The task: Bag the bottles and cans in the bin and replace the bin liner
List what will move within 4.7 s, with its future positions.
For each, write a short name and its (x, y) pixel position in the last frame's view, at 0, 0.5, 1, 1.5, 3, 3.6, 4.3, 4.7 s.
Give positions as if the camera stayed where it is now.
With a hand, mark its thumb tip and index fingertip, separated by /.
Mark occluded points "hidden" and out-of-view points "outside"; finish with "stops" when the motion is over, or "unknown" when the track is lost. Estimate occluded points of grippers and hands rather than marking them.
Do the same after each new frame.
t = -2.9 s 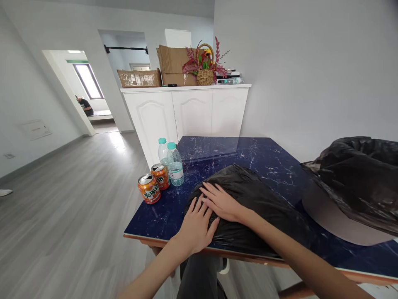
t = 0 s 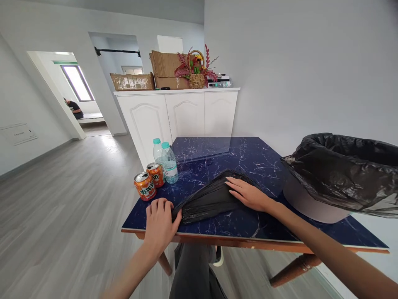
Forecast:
spare black trash bag: (216, 198) (233, 199) (224, 199) (220, 202) (218, 198) (219, 196) (245, 174) (260, 167)
left hand: (178, 209)/(175, 209) (214, 229)/(209, 202) (226, 226)/(228, 210) (221, 225)/(223, 206) (224, 208)/(230, 195) (206, 201)/(208, 185) (196, 199)/(191, 183) (198, 201)/(193, 185)
right hand: (233, 188)/(226, 179) (201, 237)/(196, 200) (227, 188)/(228, 177) (223, 196)/(218, 184) (226, 205)/(221, 188) (223, 214)/(222, 194) (239, 180)/(243, 174) (250, 171)/(257, 164)

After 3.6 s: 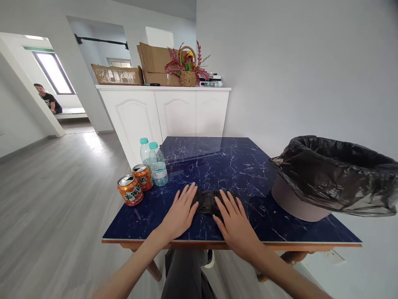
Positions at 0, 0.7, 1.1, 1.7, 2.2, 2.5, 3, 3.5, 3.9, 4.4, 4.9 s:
spare black trash bag: (210, 202) (236, 176) (250, 169) (259, 167) stops
left hand: (196, 205)/(199, 189) (187, 203)/(181, 187) (188, 206)/(184, 189) (189, 209)/(186, 194) (189, 208)/(189, 197) (189, 209)/(190, 196) (189, 209)/(190, 195) (190, 210)/(190, 196) (186, 207)/(188, 199) (183, 204)/(186, 203) (182, 204)/(186, 202)
right hand: (214, 219)/(213, 198) (231, 182)/(234, 176) (241, 173)/(247, 165) (243, 171)/(250, 166) (227, 192)/(232, 182) (224, 201)/(228, 188) (223, 205)/(227, 191) (226, 205)/(228, 191) unknown

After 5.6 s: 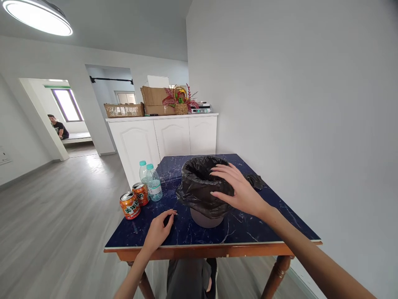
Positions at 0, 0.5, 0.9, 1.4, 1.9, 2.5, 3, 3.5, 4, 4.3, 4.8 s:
clear bottle with teal cap: (154, 183) (154, 183) (154, 183) (159, 187) (163, 188) (166, 195) (166, 195) (166, 196) (166, 196) (157, 150) (200, 174)
left hand: (174, 215)/(177, 214) (170, 207)/(173, 206) (158, 169)/(156, 162) (162, 172)/(162, 167) (168, 173)/(166, 169) (167, 178)/(165, 171) (171, 184)/(165, 172) (173, 188)/(165, 171) (173, 188)/(165, 171) (167, 156)/(141, 137) (203, 168)/(203, 166)
right hand: (215, 192)/(212, 178) (244, 209)/(243, 211) stops

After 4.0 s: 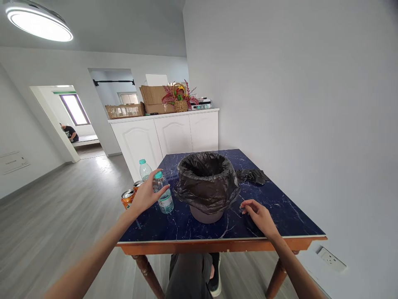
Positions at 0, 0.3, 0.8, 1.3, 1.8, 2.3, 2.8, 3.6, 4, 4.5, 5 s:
clear bottle with teal cap: (164, 194) (147, 148) (195, 171) hidden hidden hidden hidden hidden hidden hidden hidden
clear bottle with teal cap: (145, 172) (145, 172) (145, 172) (145, 172) (154, 166) (203, 167) hidden hidden hidden hidden hidden
orange soda can: (138, 187) (138, 187) (138, 187) (138, 187) (138, 187) (138, 187) (138, 187) (174, 149) (210, 174) (210, 174) hidden
orange soda can: (129, 200) (129, 200) (129, 200) (129, 200) (129, 200) (129, 200) (129, 200) (129, 200) (129, 200) (134, 193) (190, 166)
left hand: (170, 185)/(162, 169) (156, 154)/(129, 136) (196, 165)/(198, 163) (144, 156)/(143, 150) (156, 153)/(153, 151) (209, 167)/(213, 163) (153, 161)/(154, 160) (173, 153)/(169, 139) (159, 172)/(162, 164) (139, 187)/(139, 180) (199, 161)/(200, 153)

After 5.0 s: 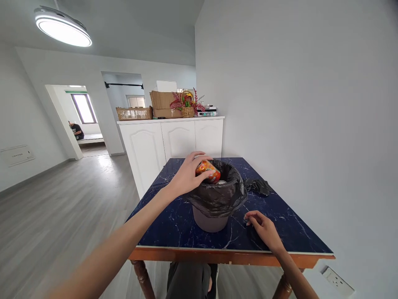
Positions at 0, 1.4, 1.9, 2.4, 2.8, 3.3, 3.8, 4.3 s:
translucent black bin liner: (215, 191) (214, 150) (178, 101) (105, 152) (137, 186) (148, 224) (156, 239) (154, 244)
left hand: (210, 167)/(210, 159) (187, 115)/(185, 108) (66, 44)/(62, 15) unknown
right hand: (249, 215)/(247, 217) (246, 112)/(246, 117) (247, 58)/(243, 74) (186, 95)/(190, 102) (178, 143)/(184, 148) (194, 197)/(192, 205) (224, 221)/(220, 233) (227, 211)/(223, 225)

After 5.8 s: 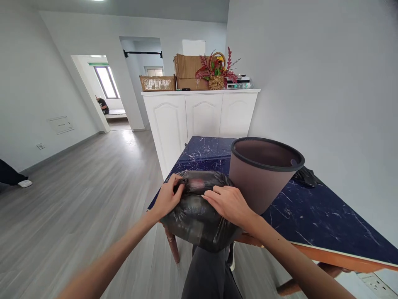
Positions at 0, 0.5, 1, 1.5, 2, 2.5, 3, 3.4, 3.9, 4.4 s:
left hand: (184, 184)/(183, 183) (186, 181)/(184, 181) (180, 152)/(178, 159) (185, 165)/(185, 169) (194, 168)/(196, 171) (200, 168)/(199, 172) (212, 178)/(210, 152) (200, 187)/(199, 172) (176, 178)/(173, 183) (168, 176)/(172, 186)
right hand: (206, 197)/(210, 201) (202, 191)/(205, 197) (202, 165)/(200, 164) (201, 166)/(205, 166) (197, 165)/(199, 170) (199, 172)/(199, 174) (197, 162)/(191, 161) (197, 164)/(191, 171) (207, 169)/(208, 172) (211, 163)/(208, 173)

